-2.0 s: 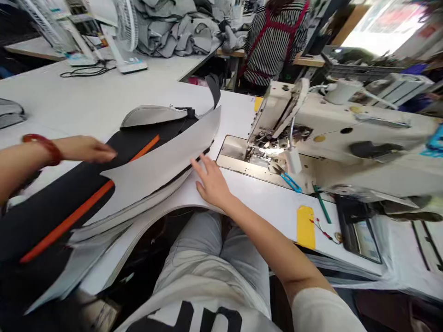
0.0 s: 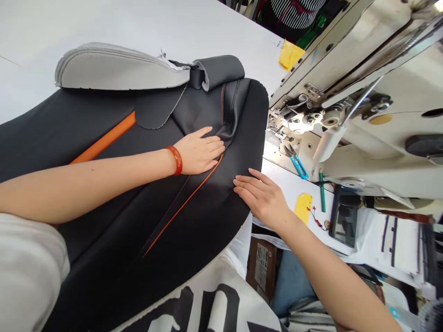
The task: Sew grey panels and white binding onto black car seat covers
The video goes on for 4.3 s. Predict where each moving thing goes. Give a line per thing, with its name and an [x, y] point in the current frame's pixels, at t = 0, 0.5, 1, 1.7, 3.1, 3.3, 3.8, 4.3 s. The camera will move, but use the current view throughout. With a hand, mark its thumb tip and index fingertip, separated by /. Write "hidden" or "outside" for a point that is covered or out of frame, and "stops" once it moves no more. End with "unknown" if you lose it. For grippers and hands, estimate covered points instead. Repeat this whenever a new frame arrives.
black and grey car seat cover with orange trim: [152, 166] [146, 166] [127, 172] [133, 163] [140, 159] [142, 159] [148, 156] [150, 158]
left hand: [218, 163]/[229, 154] [219, 159]/[223, 152] [207, 142]/[206, 139] [221, 140]/[217, 132] [220, 146]/[215, 134] [221, 147]/[213, 135] [226, 162]/[219, 138] [230, 165]/[220, 136]
right hand: [240, 190]/[232, 194] [240, 189]/[231, 191] [201, 171]/[192, 156] [222, 157]/[223, 149] [219, 157]/[227, 153] [218, 159]/[223, 157] [222, 168]/[211, 158] [223, 151]/[225, 157]

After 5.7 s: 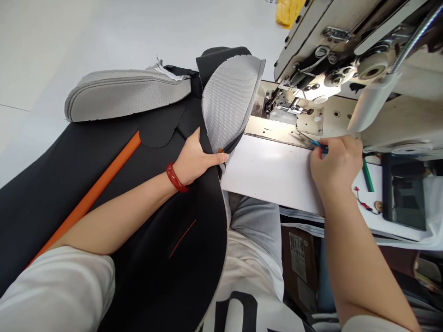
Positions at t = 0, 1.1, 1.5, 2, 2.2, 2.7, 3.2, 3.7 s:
blue thread snips: [317, 144] [238, 181] [241, 182] [238, 178] [238, 176] [240, 179] [237, 175] [243, 180]
right hand: [315, 149]/[312, 145] [229, 171]/[230, 174] [231, 173]/[231, 175] [227, 172]/[226, 174] [229, 170]/[227, 173] [230, 170]/[232, 177] [228, 170]/[229, 176] [233, 176]/[236, 181]

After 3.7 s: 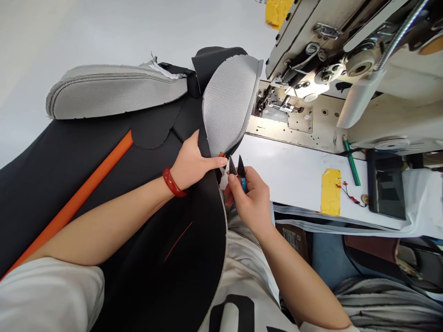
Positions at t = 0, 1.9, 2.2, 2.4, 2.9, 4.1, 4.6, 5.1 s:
black and grey car seat cover with orange trim: [145, 171] [169, 180] [164, 178] [164, 179] [159, 177] [131, 175] [120, 196] [95, 180]
blue thread snips: [239, 177] hidden hidden hidden hidden [311, 163] [339, 163] [339, 163]
left hand: [228, 160]/[220, 132] [255, 215]/[268, 191] [247, 180]/[246, 134] [246, 181]/[246, 134] [248, 183]/[245, 138] [210, 158]/[216, 138] unknown

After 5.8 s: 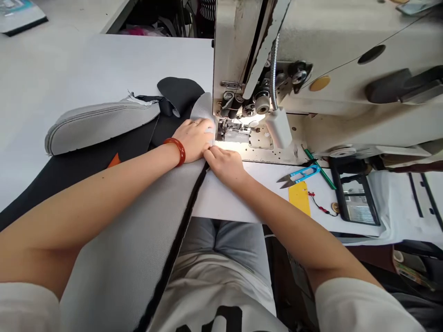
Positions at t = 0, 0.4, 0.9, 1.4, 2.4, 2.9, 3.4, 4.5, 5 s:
black and grey car seat cover with orange trim: [132, 207] [141, 201] [142, 205] [140, 215] [143, 209] [141, 212] [139, 208] [143, 186] [144, 189]
left hand: [209, 143]/[211, 142] [215, 138]/[217, 137] [218, 147]/[221, 150] [218, 150]/[223, 152] [212, 141]/[211, 142] [217, 164]/[218, 162] [214, 163]/[219, 168] [215, 143]/[222, 141] [215, 141]/[220, 143]
right hand: [214, 151]/[207, 155] [214, 148]/[209, 156] [223, 162]/[216, 163] [223, 163]/[218, 167] [209, 170]/[212, 140] [224, 188]/[213, 176] unknown

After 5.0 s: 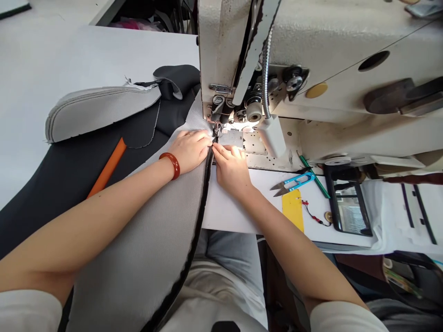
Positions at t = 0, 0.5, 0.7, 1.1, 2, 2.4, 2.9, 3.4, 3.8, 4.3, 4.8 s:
black and grey car seat cover with orange trim: [128, 198] [131, 197] [127, 201] [130, 194] [109, 213] [101, 221] [24, 287] [21, 285] [27, 285] outside [61, 274]
blue thread snips: [292, 184] [292, 184] [292, 184] [292, 184] [289, 183] [293, 183] [248, 180] [177, 174] [224, 170] [297, 182] [297, 182]
left hand: [206, 146]/[212, 147] [204, 140]/[212, 141] [205, 139]/[214, 140] [206, 136]/[213, 139] unknown
right hand: [221, 161]/[210, 147] [216, 161]/[206, 146] [218, 159]/[206, 145] [218, 160]/[206, 142] [300, 186]/[281, 176] [295, 188]/[281, 178] [249, 185]/[243, 179] [164, 181]/[168, 168] [216, 181]/[216, 168] [246, 160]/[238, 138] [218, 203]/[214, 209]

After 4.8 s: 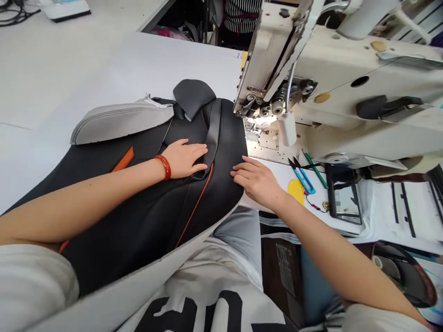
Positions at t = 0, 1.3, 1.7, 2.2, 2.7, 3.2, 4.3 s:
black and grey car seat cover with orange trim: [142, 194] [106, 201] [93, 183] [147, 177] [162, 172] [208, 163] [208, 163]
white binding strip: hidden hidden hidden hidden hidden [318, 231] [250, 287]
left hand: [206, 167]/[209, 154] [144, 257]/[167, 204] [92, 153]/[103, 144] [225, 146]/[226, 135] [233, 140]/[232, 137] [276, 244]/[279, 249] [215, 272]/[214, 269]
right hand: [239, 175]/[234, 183] [207, 165]/[205, 153] [187, 166]/[186, 171] [211, 165]/[208, 175] [242, 206]/[236, 198] [342, 227]/[349, 228] unknown

